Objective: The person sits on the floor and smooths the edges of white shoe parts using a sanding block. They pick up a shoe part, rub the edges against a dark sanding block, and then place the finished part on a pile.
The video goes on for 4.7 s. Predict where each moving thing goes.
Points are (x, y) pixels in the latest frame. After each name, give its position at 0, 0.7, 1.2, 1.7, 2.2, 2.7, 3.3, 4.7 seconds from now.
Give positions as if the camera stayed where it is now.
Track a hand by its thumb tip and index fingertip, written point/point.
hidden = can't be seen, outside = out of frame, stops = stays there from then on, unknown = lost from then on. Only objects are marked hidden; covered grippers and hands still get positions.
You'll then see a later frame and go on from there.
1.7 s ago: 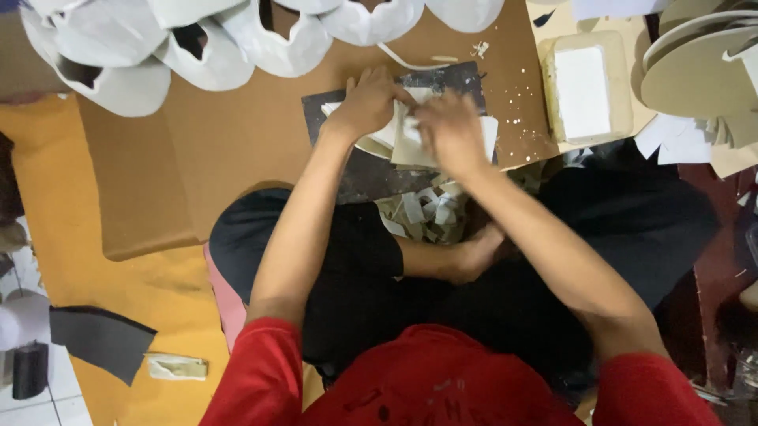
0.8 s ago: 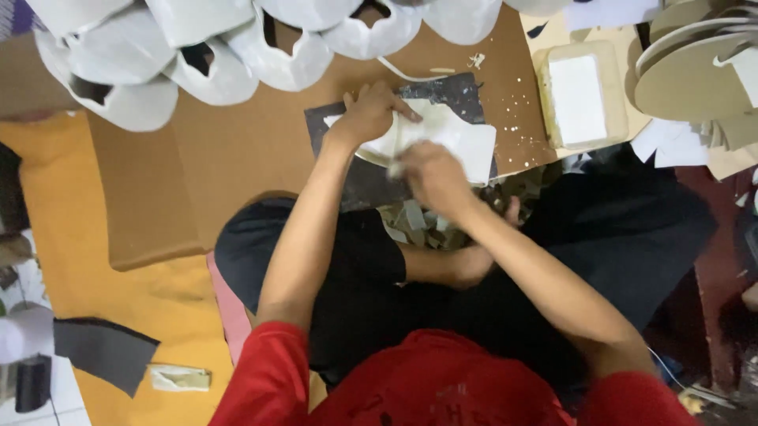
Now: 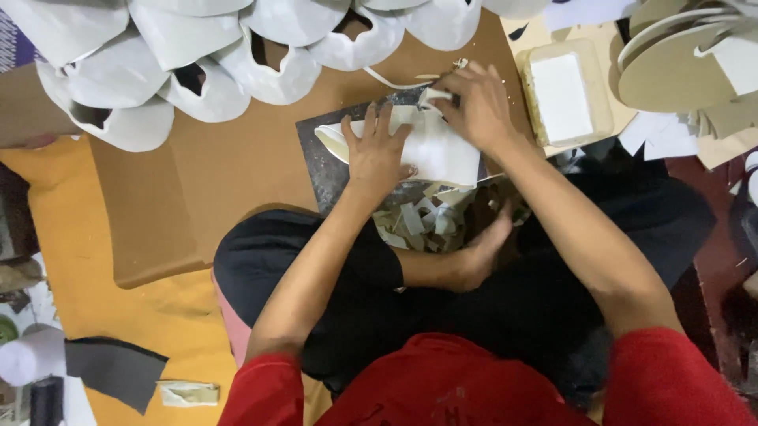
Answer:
small folded off-white pad: (434, 97) (458, 120) (465, 122) (468, 196) (474, 125) (450, 153) (405, 182) (474, 110)
left hand: (407, 172)/(406, 131) (435, 173)/(433, 150) (434, 175)/(445, 147) (438, 176)/(445, 148) (441, 185)/(444, 149) (393, 151)/(419, 132) (368, 133)/(391, 132) (409, 169)/(412, 144)
right hand: (433, 112)/(433, 102) (457, 133)/(456, 126) (470, 126)/(466, 121) (475, 189)/(471, 191) (480, 130)/(472, 128) (456, 158)/(451, 156) (411, 178)/(405, 176) (479, 122)/(475, 114)

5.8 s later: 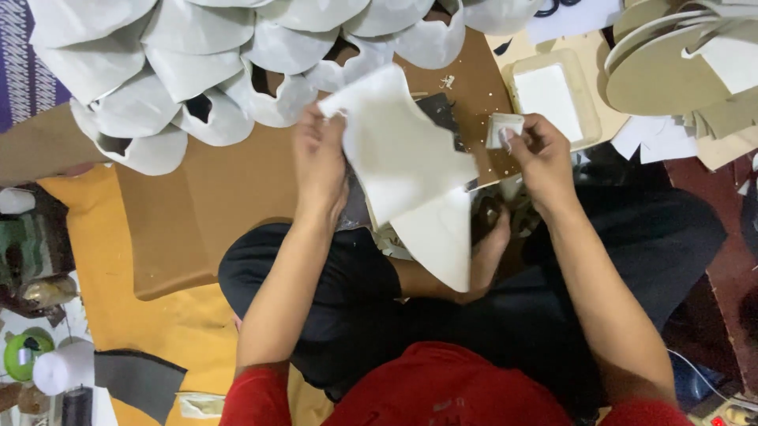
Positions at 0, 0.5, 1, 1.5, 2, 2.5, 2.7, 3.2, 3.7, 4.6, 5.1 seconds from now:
white shoe upper piece: (405, 168) (393, 173) (410, 161) (398, 158) (394, 159) (388, 157) (391, 160) (395, 163) (400, 160) (408, 152) (415, 158)
small folded off-white pad: (505, 130) (560, 98) (551, 90) (538, 124) (407, 130) (390, 132) (414, 140) (420, 148) (431, 122) (350, 165) (356, 155)
left hand: (342, 118)/(338, 108) (370, 140)/(346, 141) (392, 152)/(382, 135) (391, 169)/(328, 135) (377, 179)/(366, 154) (387, 188)/(360, 149) (389, 190)/(361, 148) (387, 192)/(360, 149) (390, 192)/(361, 149) (327, 157)/(343, 131) (331, 153)/(336, 126)
right hand: (508, 133)/(510, 128) (563, 102)/(573, 100) (554, 92)/(567, 92) (541, 131)/(549, 126) (412, 133)/(420, 124) (387, 141)/(388, 129) (411, 148)/(412, 140) (419, 151)/(424, 143) (426, 130)/(431, 122) (351, 172)/(358, 165) (361, 157)/(359, 149)

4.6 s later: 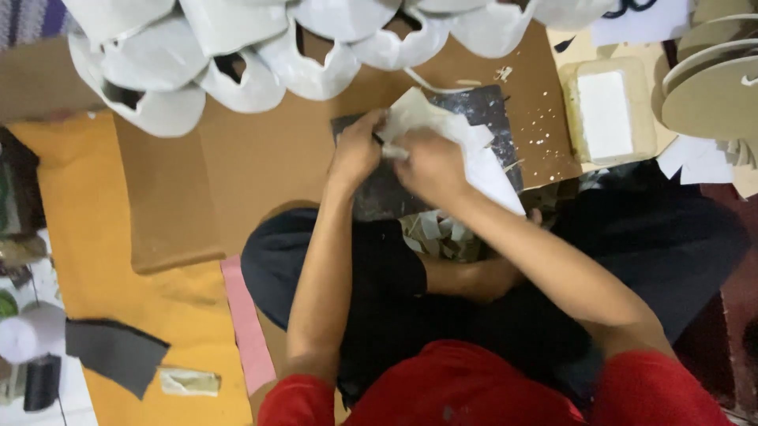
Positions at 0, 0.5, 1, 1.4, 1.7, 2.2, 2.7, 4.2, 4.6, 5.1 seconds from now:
white shoe upper piece: (456, 144) (463, 152) (435, 146) (434, 156) (429, 158) (441, 155) (442, 154) (451, 147) (437, 152) (443, 149)
small folded off-white pad: (394, 151) (399, 140) (425, 88) (398, 91) (403, 95) (428, 67) (438, 83) (501, 112) (434, 143) (422, 79)
left hand: (367, 139)/(388, 112) (372, 134)/(381, 105) (376, 152)/(397, 121) (390, 189)/(397, 153) (398, 187)/(397, 151) (399, 181)/(396, 148) (400, 181)/(397, 151) (439, 173)/(400, 145) (437, 177)/(400, 148) (424, 160)/(387, 133)
right hand: (395, 159)/(403, 152) (405, 144)/(404, 134) (430, 95)/(427, 89) (400, 107)/(399, 97) (400, 106)/(400, 92) (431, 73)/(426, 65) (433, 93)/(438, 84) (512, 120)/(502, 120) (443, 140)/(438, 131) (425, 80)/(426, 78)

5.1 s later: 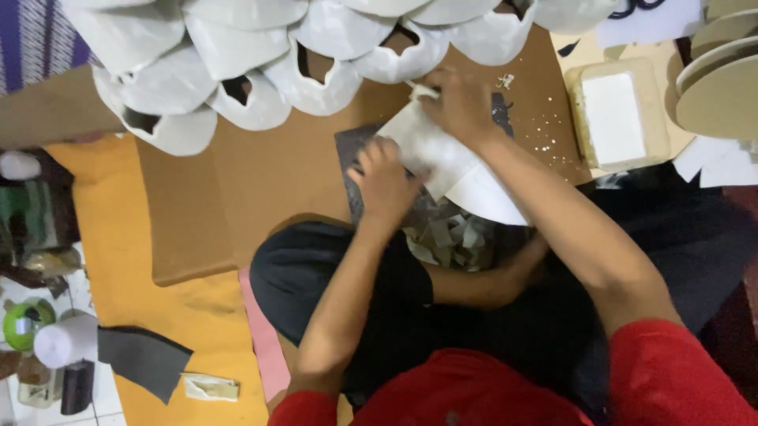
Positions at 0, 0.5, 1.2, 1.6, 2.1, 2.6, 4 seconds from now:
white shoe upper piece: (448, 160) (469, 169) (471, 171) (469, 172) (454, 169) (425, 194) (480, 269)
small folded off-white pad: (423, 92) (452, 87) (451, 95) (478, 150) (457, 151) (468, 172) (604, 255)
left hand: (429, 171)/(391, 147) (418, 169)/(417, 153) (415, 163)/(410, 156) (404, 142)/(410, 139) (398, 145)/(386, 140) (353, 137)/(377, 138) (494, 189)/(506, 193)
right hand: (425, 93)/(427, 91) (447, 90)/(455, 94) (453, 97)/(451, 93) (479, 147)/(480, 142) (455, 149)/(459, 140) (470, 171)/(469, 166) (600, 267)/(578, 261)

